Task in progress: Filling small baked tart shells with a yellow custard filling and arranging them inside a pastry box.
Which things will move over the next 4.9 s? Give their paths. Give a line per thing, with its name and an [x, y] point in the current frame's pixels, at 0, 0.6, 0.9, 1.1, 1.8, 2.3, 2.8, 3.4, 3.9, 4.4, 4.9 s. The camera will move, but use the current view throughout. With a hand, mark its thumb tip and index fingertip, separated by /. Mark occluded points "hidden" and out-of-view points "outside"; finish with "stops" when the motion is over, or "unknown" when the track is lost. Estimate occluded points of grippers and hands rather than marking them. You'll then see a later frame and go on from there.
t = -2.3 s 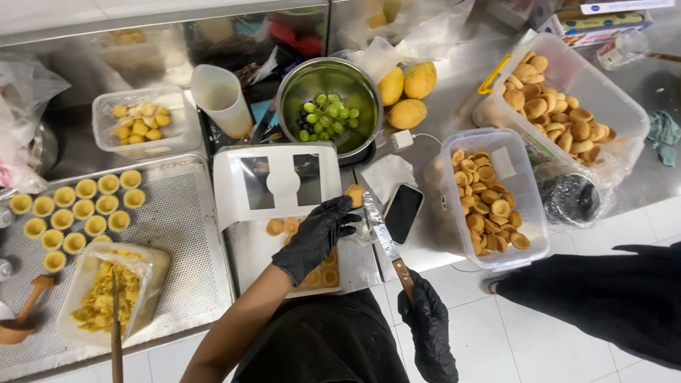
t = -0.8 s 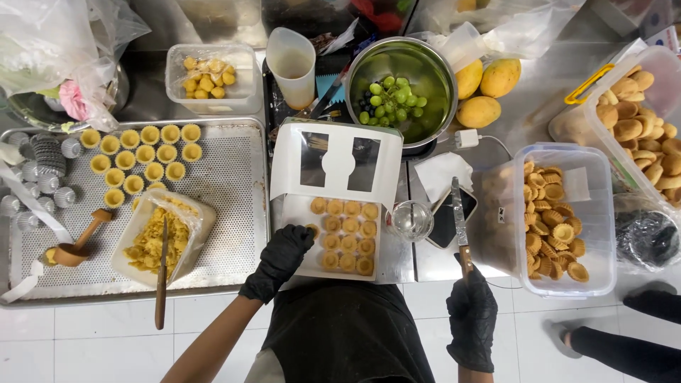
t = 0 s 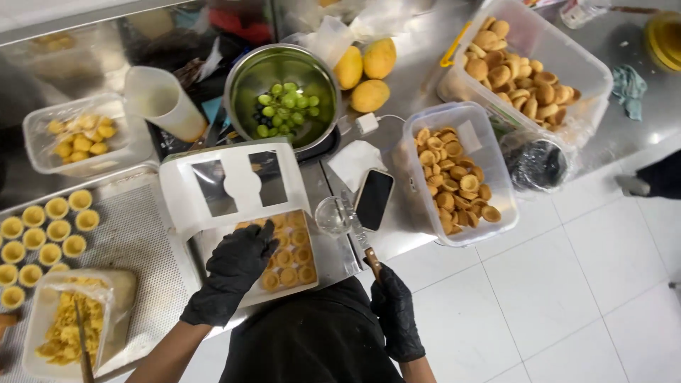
wooden-handled metal spatula: [361, 238] [365, 275] [357, 252] [376, 239] [337, 242] [347, 228] [311, 253] [339, 242] [350, 234] [367, 255] [373, 260]
small baked tart shell: hidden hidden [480, 176] [374, 162] [314, 216] [303, 235] [260, 246] [240, 269] stops
left hand: [277, 245]/[274, 225] [470, 190]/[470, 186] [470, 175]/[464, 180] [364, 168]/[366, 171] [301, 226]/[302, 226] [287, 249]/[292, 249] [247, 259]/[254, 249] [243, 282]/[239, 276] [250, 278]/[249, 264] [460, 197]/[466, 189] [471, 178]/[468, 173]
right hand: [384, 273]/[370, 267] [377, 289]/[368, 278] [382, 286]/[370, 277] [390, 279]/[382, 262] [370, 289]/[367, 274] [367, 287]/[369, 272] [356, 285]/[340, 274] [372, 270]/[353, 261] [386, 269]/[365, 259] [387, 290]/[376, 278] [391, 305]/[385, 290]

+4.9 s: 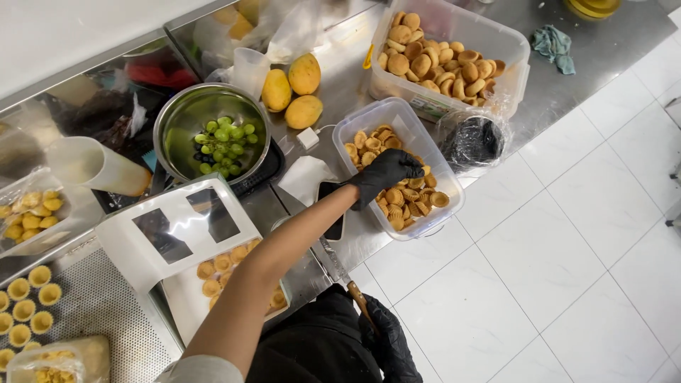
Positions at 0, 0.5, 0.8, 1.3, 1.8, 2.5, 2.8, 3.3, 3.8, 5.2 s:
wooden-handled metal spatula: [343, 274] [318, 238] [293, 242] [304, 250] [300, 262] [296, 259] [328, 221] [321, 230] [316, 231] [321, 292]
small baked tart shell: [422, 170] [285, 198] [279, 210] [270, 228] [264, 219] [261, 237] [255, 255] [225, 327] [223, 327] [217, 327]
left hand: [417, 174]/[416, 169] [265, 207]/[273, 202] [258, 224]/[265, 217] [246, 232]/[255, 231] [238, 230]/[242, 234] [235, 251]/[242, 244] [225, 268]/[231, 259] [221, 340]/[222, 329] [217, 341]/[222, 330] [419, 183]/[412, 180]
right hand: [367, 316]/[360, 302] [338, 287]/[336, 263] [323, 294]/[319, 285] [345, 296]/[342, 287] [344, 290]/[332, 276] [341, 283]/[332, 269] [362, 262]/[354, 254] [352, 261]/[346, 256] [348, 264]/[342, 258] [350, 310]/[345, 288]

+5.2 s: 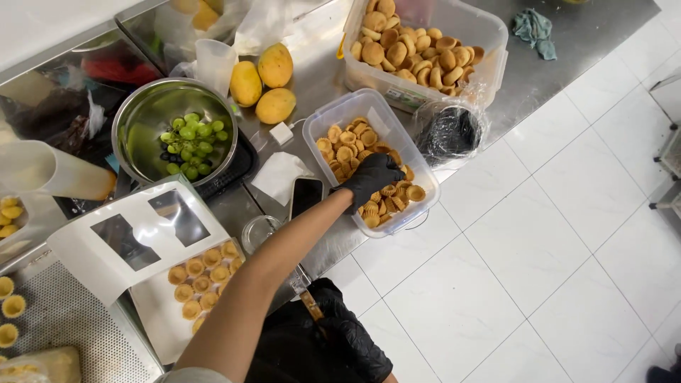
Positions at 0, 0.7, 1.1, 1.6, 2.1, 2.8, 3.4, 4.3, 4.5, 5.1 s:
wooden-handled metal spatula: [303, 290] [267, 244] [276, 247] [293, 249] [298, 249] [291, 253] [283, 255] [294, 261] [295, 270] [299, 254]
small baked tart shell: hidden [238, 231] [235, 240] [218, 240] [154, 295] [162, 283] [159, 286] stops
left hand: [402, 175]/[395, 171] [235, 245]/[238, 235] [230, 250]/[232, 242] [212, 260]/[217, 250] [163, 314]/[155, 293] [178, 304]/[160, 281] [178, 301]/[159, 284] [207, 226]/[211, 203] [254, 225]/[264, 202] [185, 301]/[182, 277]
right hand: [334, 307]/[328, 285] [300, 278]/[291, 267] [308, 283]/[304, 265] [321, 288]/[317, 272] [321, 288]/[317, 273] [315, 291]/[313, 279] [306, 291]/[304, 280] [316, 292]/[307, 285] [316, 300]/[305, 294] [321, 290]/[312, 284]

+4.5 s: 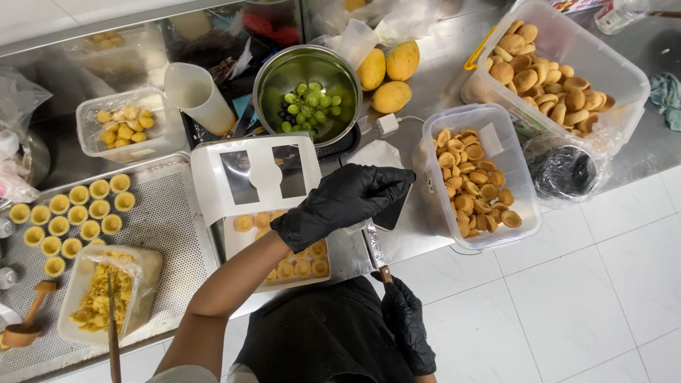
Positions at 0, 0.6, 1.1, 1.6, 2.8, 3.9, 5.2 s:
wooden-handled metal spatula: [376, 251] [382, 239] [378, 233] [380, 234] [377, 232] [382, 231] [381, 260]
left hand: [394, 192]/[404, 176] [293, 242]/[291, 221] [309, 291]/[309, 277] [291, 285]/[293, 264] [266, 273]/[257, 253] [374, 290]/[398, 264] [496, 214]/[512, 197]
right hand: [390, 285]/[378, 276] [396, 278]/[385, 270] [390, 269]/[376, 263] [392, 271]/[378, 264] [390, 269]/[377, 263] [391, 273]/[386, 260] [394, 290]/[389, 278]

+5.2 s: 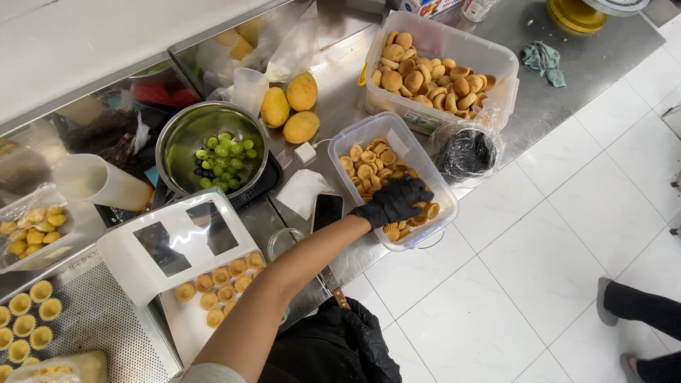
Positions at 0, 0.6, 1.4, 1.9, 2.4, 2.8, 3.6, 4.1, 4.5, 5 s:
wooden-handled metal spatula: [332, 285] [323, 281] [308, 254] [325, 269] [320, 271] [321, 267] [311, 261] [308, 267] [329, 290] [320, 278]
small baked tart shell: hidden [379, 178] [249, 273] [271, 253] [281, 248] [287, 250] [192, 315] [187, 312] stops
left hand: [420, 208]/[429, 188] [374, 189]/[369, 182] [233, 286]/[243, 278] [259, 264]/[268, 255] [273, 256]/[280, 251] [276, 262]/[283, 253] [197, 332]/[191, 316] [222, 301]/[212, 278] [403, 216]/[402, 208] [383, 209]/[386, 209]
right hand: [351, 311]/[345, 299] [341, 310]/[337, 289] [340, 266]/[340, 277] [361, 295]/[349, 288] [351, 295]/[343, 288] [346, 292]/[340, 285] [334, 285]/[331, 279] [335, 290]/[328, 283] [342, 295]/[334, 289] [344, 295]/[337, 289]

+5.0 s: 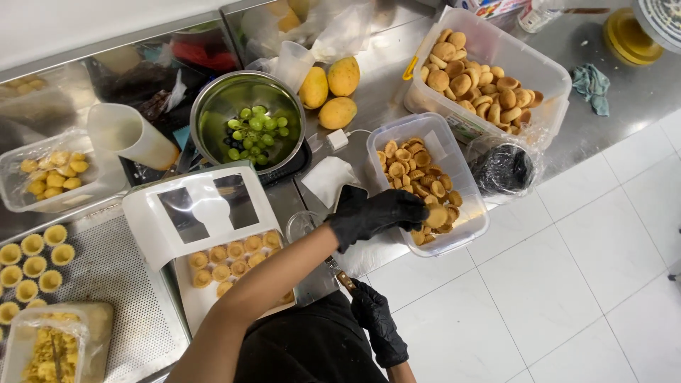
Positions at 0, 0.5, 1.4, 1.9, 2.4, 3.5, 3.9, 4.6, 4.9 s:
wooden-handled metal spatula: [336, 270] [337, 257] [336, 263] [330, 264] [354, 253] [332, 262] [340, 282] [339, 278] [338, 263]
small baked tart shell: [435, 216] [291, 221] [299, 226] [298, 228] [257, 243] [202, 296] [207, 292] stops
small baked tart shell: hidden hidden hidden hidden hidden hidden hidden [446, 203] [349, 198]
left hand: [418, 214]/[419, 214] [281, 230]/[289, 225] [288, 238]/[294, 230] [286, 240]/[290, 231] [247, 259]/[254, 253] [211, 310]/[207, 291] [386, 237]/[397, 215] [442, 203]/[434, 206] [332, 201]/[341, 201]
right hand: [358, 291]/[350, 284] [358, 303]/[358, 283] [372, 300]/[363, 283] [368, 299]/[359, 288] [380, 291]/[371, 284] [359, 291]/[349, 286] [352, 302]/[345, 290] [354, 308]/[351, 291] [358, 291]/[354, 272]

